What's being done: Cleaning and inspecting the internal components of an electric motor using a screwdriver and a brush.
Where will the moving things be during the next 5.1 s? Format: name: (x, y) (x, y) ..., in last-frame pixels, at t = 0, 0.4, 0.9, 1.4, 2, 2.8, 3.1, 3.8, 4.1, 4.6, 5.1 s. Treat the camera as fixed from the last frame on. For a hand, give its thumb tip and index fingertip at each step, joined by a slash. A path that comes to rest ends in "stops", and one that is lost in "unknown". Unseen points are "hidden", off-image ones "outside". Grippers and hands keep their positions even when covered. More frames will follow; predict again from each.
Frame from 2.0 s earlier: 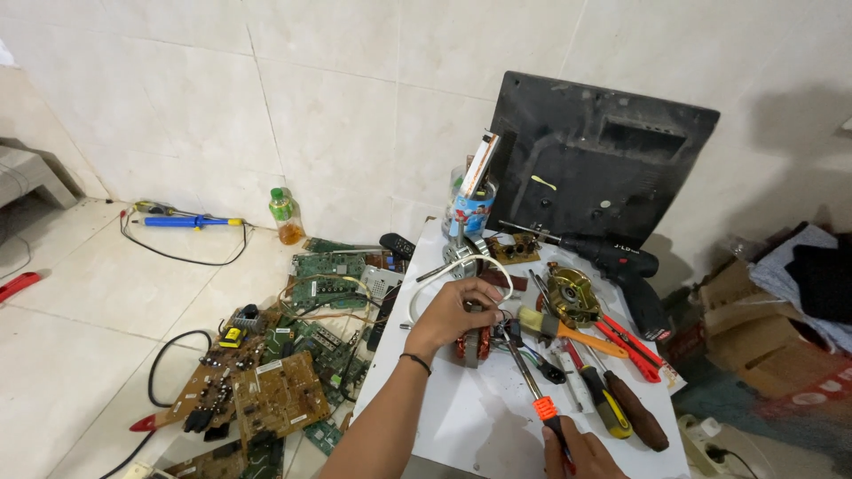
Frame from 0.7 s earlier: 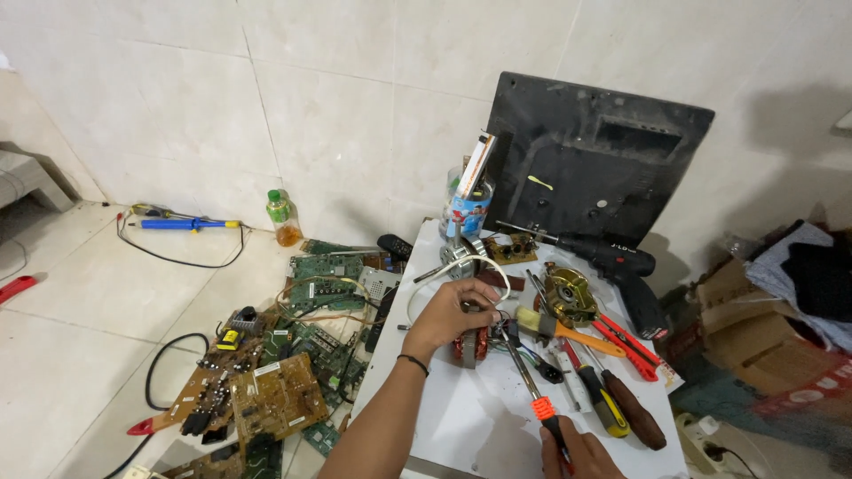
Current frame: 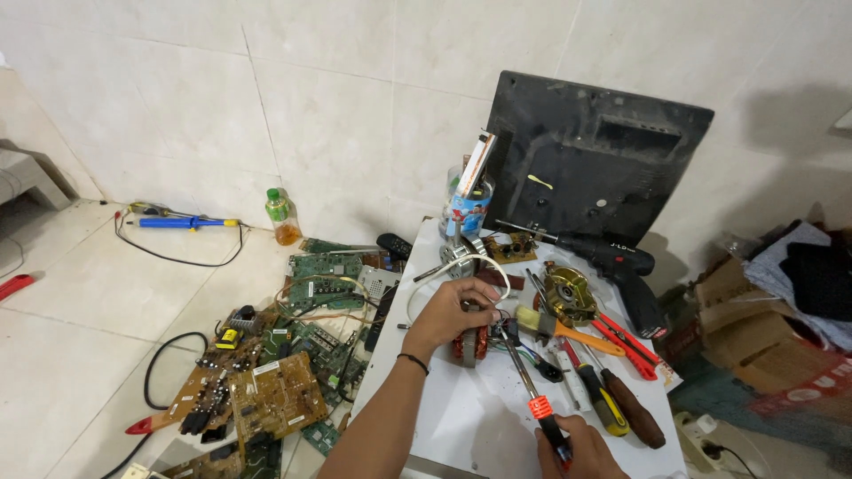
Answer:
orange and black soldering iron: (539, 407) (541, 408) (541, 408) (540, 407) (539, 407) (540, 407) (552, 419) (548, 422) (548, 421) (557, 416) (561, 417)
left hand: (495, 319)/(495, 302) (496, 320)/(496, 303) (496, 319)/(496, 303) (495, 320)/(495, 304) (496, 319)/(496, 303) (495, 320)/(495, 303) (496, 321)/(496, 302) (495, 319)/(496, 301) (495, 309)/(498, 297) (450, 349)/(456, 326) (453, 351)/(457, 344)
right hand: (539, 438)/(552, 425) (539, 439)/(552, 425) (539, 439)/(553, 424) (541, 437)/(554, 423) (539, 439)/(552, 423) (540, 438)/(552, 423) (551, 449)/(565, 439) (547, 453)/(560, 441) (546, 453)/(560, 441) (563, 449)/(572, 435) (567, 451)/(582, 425)

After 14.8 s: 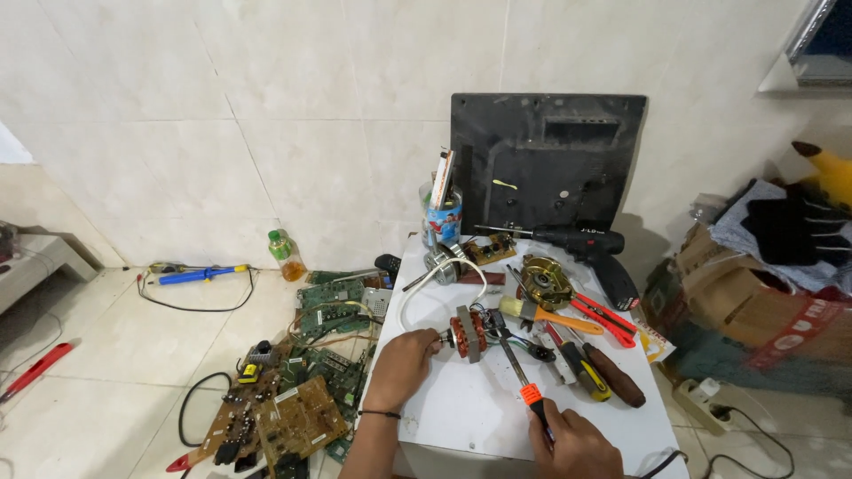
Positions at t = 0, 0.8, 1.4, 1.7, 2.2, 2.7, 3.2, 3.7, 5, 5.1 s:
orange and black soldering iron: (530, 394) (530, 394) (529, 394) (530, 395) (529, 393) (553, 384) (630, 330) (553, 319) (587, 262) (586, 276)
left hand: (433, 350)/(434, 348) (437, 345)/(433, 347) (437, 350)/(434, 343) (440, 348)/(439, 346) (439, 351)/(437, 342) (436, 343)/(434, 341) (450, 350)/(430, 331) (576, 338)/(589, 331) (457, 253)/(469, 267) (471, 264)/(478, 282)
right hand: (537, 416)/(550, 404) (537, 416)/(551, 405) (537, 416)/(549, 404) (537, 416)/(549, 404) (539, 415)/(548, 401) (553, 411)/(562, 395) (644, 357)/(651, 339) (582, 369)/(586, 340) (630, 260)/(606, 253) (621, 266)/(607, 270)

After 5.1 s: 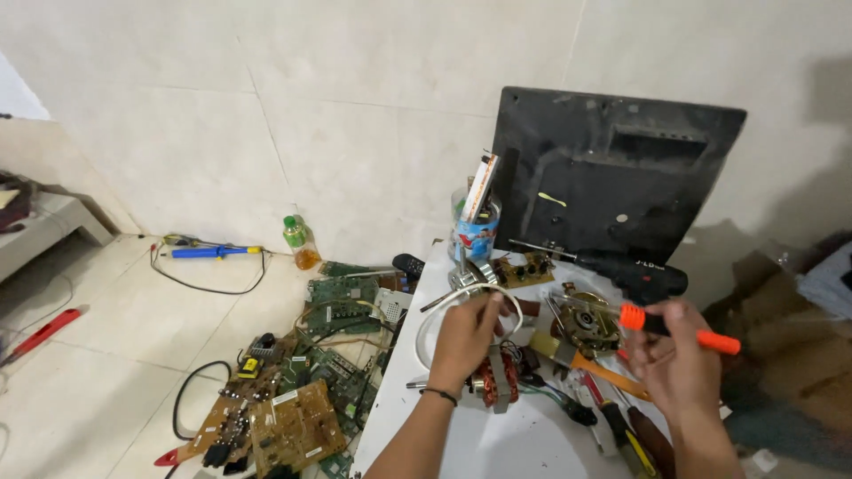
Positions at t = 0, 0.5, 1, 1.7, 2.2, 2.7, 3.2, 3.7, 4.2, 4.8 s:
orange and black soldering iron: (632, 317) (589, 339) (587, 338) (589, 339) (588, 340) (593, 343) (587, 350) stops
left hand: (499, 298)/(506, 316) (493, 300)/(499, 323) (491, 302)/(501, 328) stops
right hand: (677, 309)/(659, 311) (604, 316)/(611, 334) (596, 312)/(608, 338) (598, 313)/(609, 338) (596, 312)/(604, 340) (602, 313)/(612, 340) stops

